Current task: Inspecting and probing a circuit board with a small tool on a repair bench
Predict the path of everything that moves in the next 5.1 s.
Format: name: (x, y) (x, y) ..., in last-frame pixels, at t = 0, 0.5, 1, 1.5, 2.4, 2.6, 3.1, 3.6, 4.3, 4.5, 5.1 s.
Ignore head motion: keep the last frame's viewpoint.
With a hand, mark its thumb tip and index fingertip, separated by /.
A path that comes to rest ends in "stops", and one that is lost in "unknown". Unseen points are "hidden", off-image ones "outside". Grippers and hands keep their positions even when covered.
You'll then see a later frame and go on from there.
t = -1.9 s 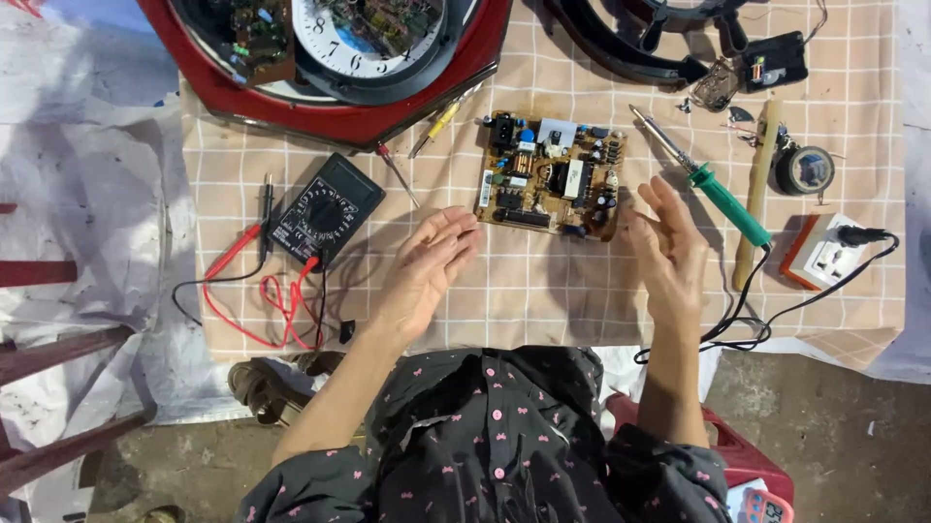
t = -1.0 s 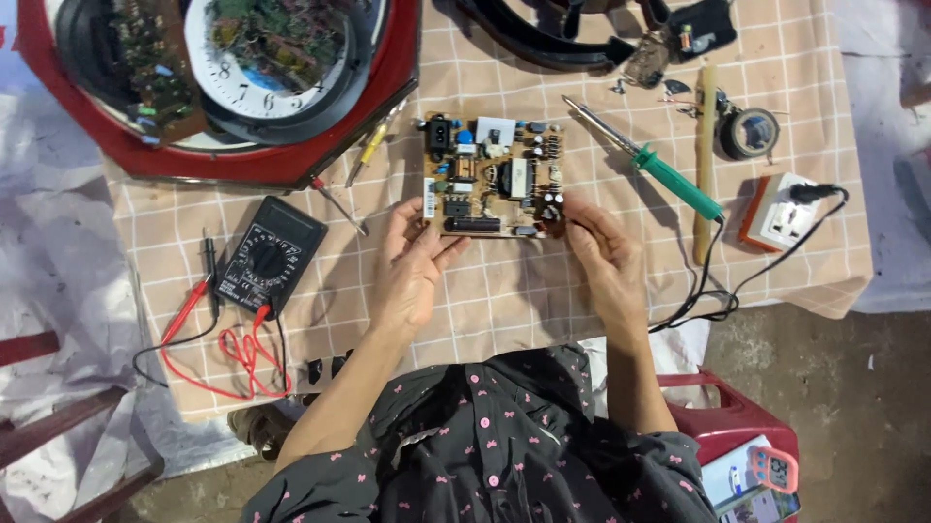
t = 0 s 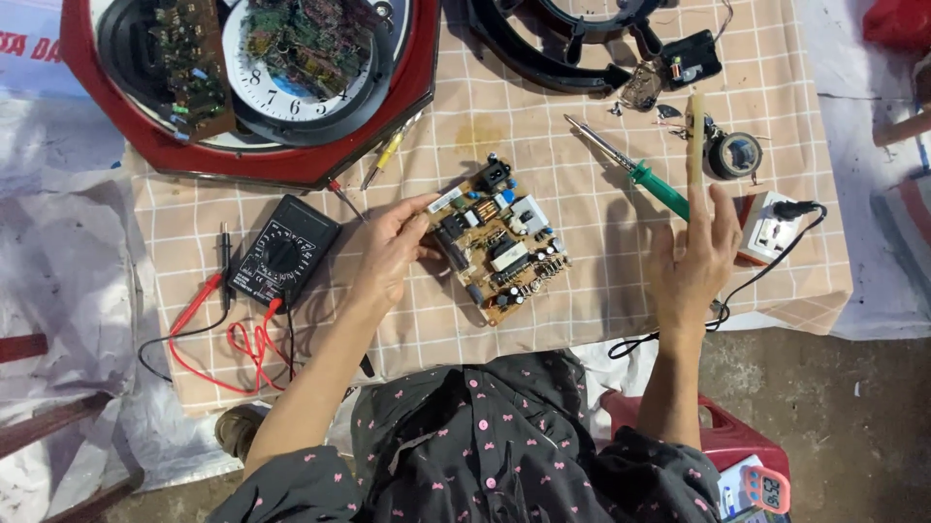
tan power supply circuit board: (495, 243) (494, 225) (494, 225) (494, 225) (494, 225) (494, 225) (494, 226) (509, 236) (475, 291) (479, 284) (478, 280)
green-handled soldering iron: (643, 176) (669, 198) (733, 242) (684, 193) (662, 196) (644, 202) stops
left hand: (424, 221)/(434, 200) (436, 234)/(440, 208) (430, 250)/(436, 236) (417, 247)/(425, 231) (416, 247)/(427, 235) (415, 244)/(426, 229) (419, 221)/(395, 191) (397, 226)/(426, 213) (422, 288)/(446, 278) (427, 287)/(443, 276) (433, 294)/(452, 281)
right hand: (665, 217)/(693, 181) (686, 237)/(696, 218) (742, 287)/(760, 271) (693, 227)/(713, 217) (653, 229)/(691, 210) (597, 255)/(606, 239) (551, 250)/(572, 223) (592, 246)/(585, 220) (511, 223)/(497, 213) (562, 221)/(555, 201) (397, 148)/(362, 153)

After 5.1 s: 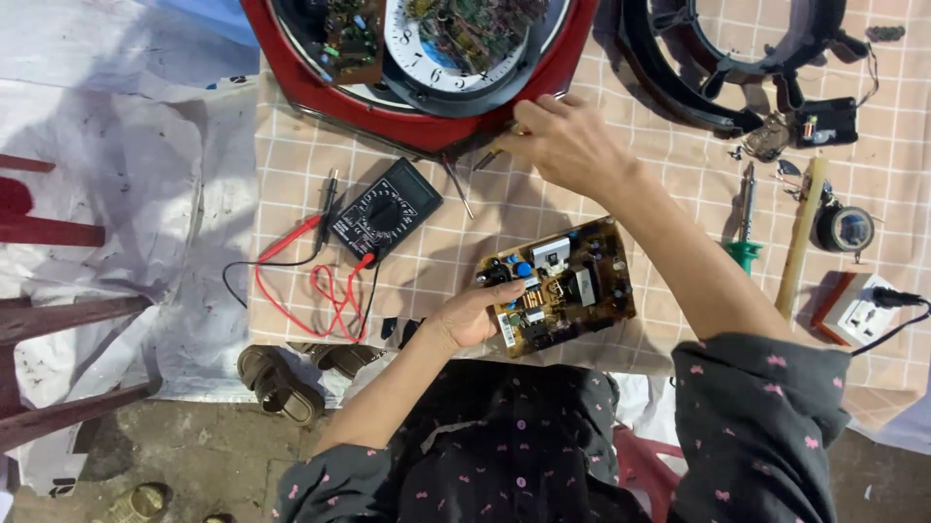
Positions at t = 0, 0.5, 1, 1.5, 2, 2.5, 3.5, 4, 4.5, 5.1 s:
tan power supply circuit board: (557, 286) (561, 279) (611, 233) (601, 267) (580, 273) (570, 277) (569, 267) (575, 273) (580, 276) (585, 267)
yellow tester screwdriver: (502, 144) (599, 116) (775, 275) (752, 319) (735, 326) (745, 338) (740, 346) (641, 343) (631, 335) (631, 326)
left hand: (519, 289)/(530, 280) (526, 280)/(543, 271) (545, 229)/(559, 222) (546, 309)/(560, 267) (511, 329)/(511, 354) (509, 345)/(484, 355) (513, 328)/(492, 339) (533, 351)/(544, 343) (531, 355)/(537, 338) (558, 343)/(558, 329)
right hand: (525, 140)/(492, 136) (616, 116)/(609, 117) (756, 306)/(783, 270) (752, 343)/(770, 328) (761, 367)/(766, 356) (773, 385)/(779, 374) (771, 389)/(768, 383) (672, 382)/(680, 369) (665, 377)/(671, 363) (672, 353)/(653, 355)

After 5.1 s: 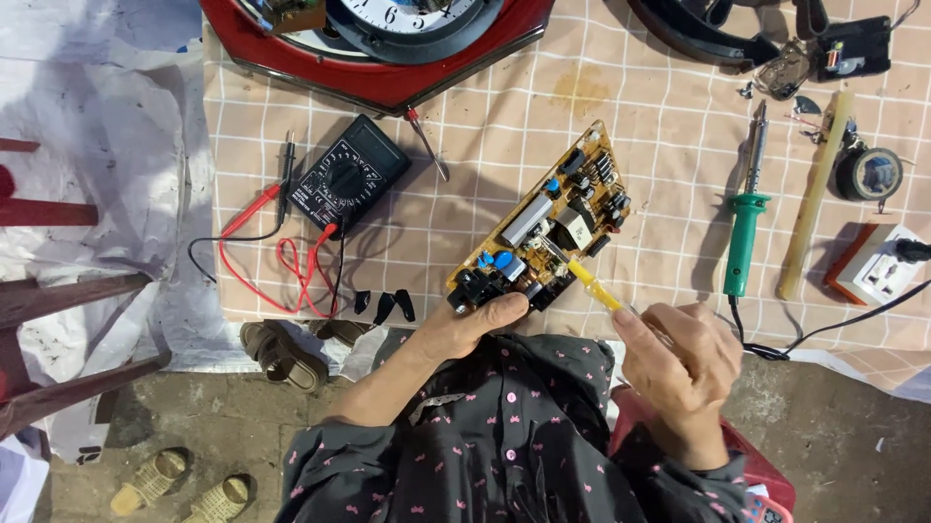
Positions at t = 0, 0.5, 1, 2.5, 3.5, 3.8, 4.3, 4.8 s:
tan power supply circuit board: (544, 230) (551, 211) (552, 196) (540, 169) (542, 171) (541, 172) (546, 177) (547, 181)
yellow tester screwdriver: (601, 292) (604, 260) (614, 231) (610, 225) (610, 227) stops
left hand: (523, 313)/(523, 298) (545, 277)/(548, 236) (517, 281)/(523, 260) (532, 243)/(541, 224) (535, 249)/(542, 226) (536, 242)/(541, 223) (533, 251)/(542, 238) (526, 253)/(538, 238)
right hand: (642, 321)/(622, 323) (622, 288)/(636, 268) (631, 264)/(661, 234) (633, 255)/(662, 249) (614, 254)/(657, 249) (642, 257)/(659, 257) (630, 262)/(642, 252) (637, 253)/(644, 248)

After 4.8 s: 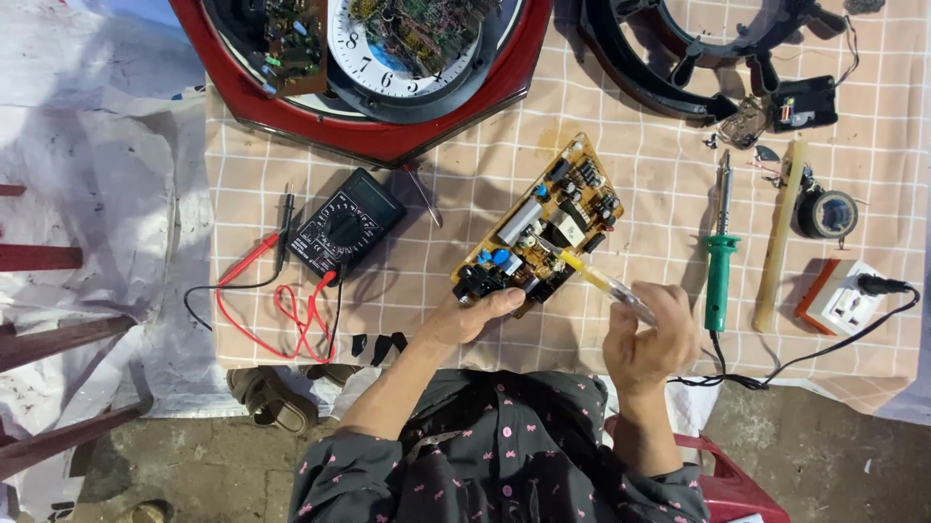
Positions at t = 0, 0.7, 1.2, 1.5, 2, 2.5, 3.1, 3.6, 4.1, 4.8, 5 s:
yellow tester screwdriver: (596, 278) (595, 277) (589, 275) (591, 276) (592, 278) (593, 274) (588, 276) (589, 281) (632, 293) (658, 318) (661, 320)
left hand: (520, 297)/(531, 283) (512, 301)/(526, 292) (489, 317)/(517, 295) (502, 305)/(524, 288) (519, 299)/(529, 282) (509, 310)/(516, 301) (513, 303)/(522, 291) (504, 312)/(520, 292) (506, 302)/(511, 288) (487, 292)/(472, 257) (489, 293)/(459, 262)
right hand: (626, 298)/(632, 293) (607, 315)/(631, 290) (608, 297)/(637, 302) (588, 304)/(632, 298) (604, 295)/(632, 300) (587, 292)/(629, 290) (597, 307)/(626, 287) (601, 298)/(622, 306) (687, 326)/(669, 315) (703, 323)/(687, 313) (702, 324)/(686, 309)

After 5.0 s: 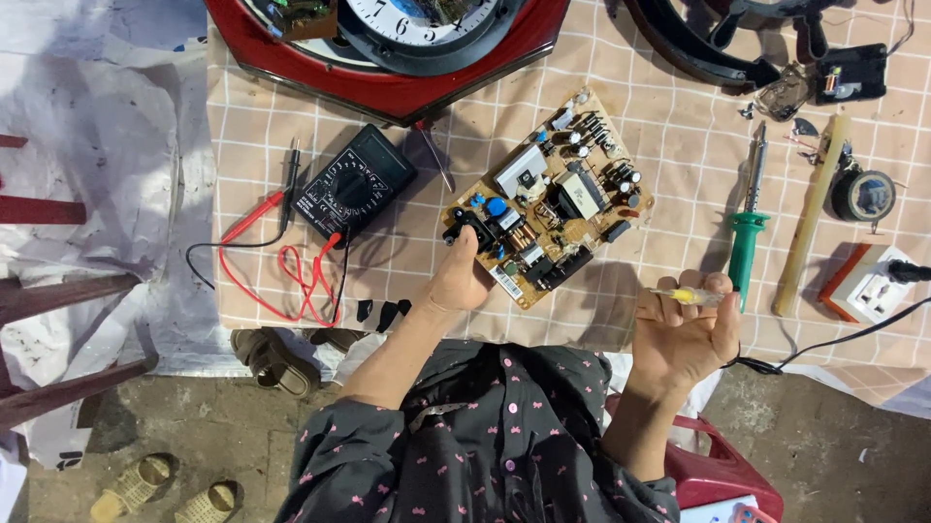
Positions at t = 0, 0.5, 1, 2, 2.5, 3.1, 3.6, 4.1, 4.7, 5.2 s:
tan power supply circuit board: (548, 199) (549, 197) (548, 195) (550, 192) (551, 191) (543, 184) (500, 188) (528, 227) (519, 212) (514, 210)
yellow tester screwdriver: (689, 296) (681, 304) (679, 302) (673, 298) (671, 285) (649, 279) (640, 249) (630, 238) (625, 218) (625, 218)
dark green patterned rag: (436, 6) (436, 6) (436, 6) (436, 6) (436, 6) (436, 6) (436, 6) (436, 6) (436, 6) outside
left hand: (505, 263)/(476, 228) (482, 247)/(488, 200) (464, 224)/(500, 196) (513, 257)/(515, 225) (514, 258)/(515, 247) (500, 260)/(498, 243) (505, 260)/(497, 238) (518, 277)/(504, 250) (500, 286)/(519, 245) (505, 269)/(515, 234)
right hand: (734, 302)/(718, 286) (722, 301)/(705, 283) (720, 302)/(703, 287) (716, 300)/(700, 285) (713, 297)/(704, 283) (697, 307)/(685, 295) (653, 274)/(672, 270) (637, 259)/(651, 256) outside outside

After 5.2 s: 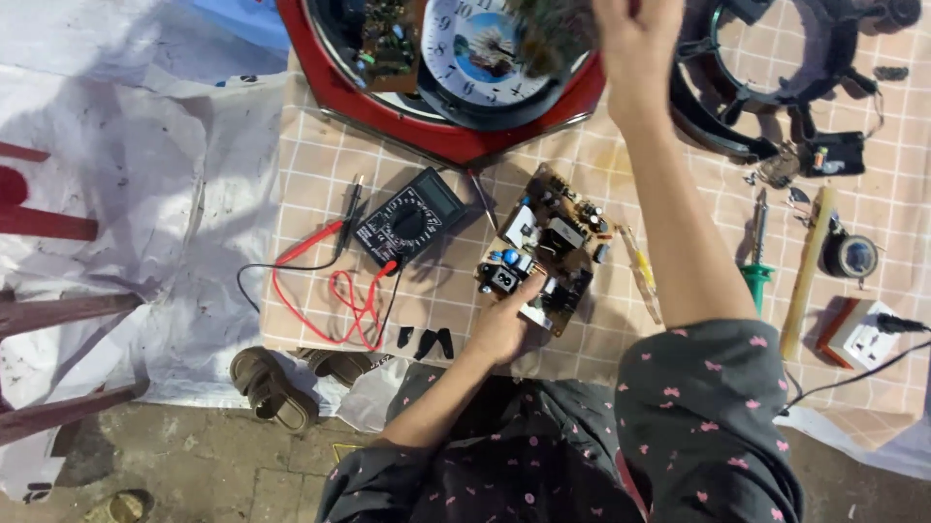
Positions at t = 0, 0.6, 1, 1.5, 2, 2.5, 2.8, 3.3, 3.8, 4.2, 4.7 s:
tan power supply circuit board: (545, 250) (576, 200) (585, 165) (583, 147) (565, 155) (583, 172) (580, 169) (580, 169) (578, 167) stops
dark green patterned rag: (553, 32) (796, 246) (768, 265) (684, 268) (674, 253) (650, 254) (643, 241) (636, 247) (627, 259) (638, 251) (627, 258)
left hand: (535, 303)/(546, 272) (556, 248)/(550, 218) (550, 252)/(557, 225) (554, 209)/(549, 192) (533, 226)/(529, 210) (550, 253)/(542, 226) (547, 255)/(537, 228) (543, 254)/(534, 229) (544, 250)/(536, 228) (544, 245)/(536, 226) (545, 240)/(538, 222)
right hand: outside (806, 245)/(827, 236) (798, 267)/(800, 282) (719, 248)/(732, 268) (689, 217)/(694, 219) (636, 236)/(638, 234) (643, 241)/(636, 235) (635, 248)/(631, 240) (621, 257)/(617, 251) (635, 246)/(627, 240) (619, 255)/(613, 250)

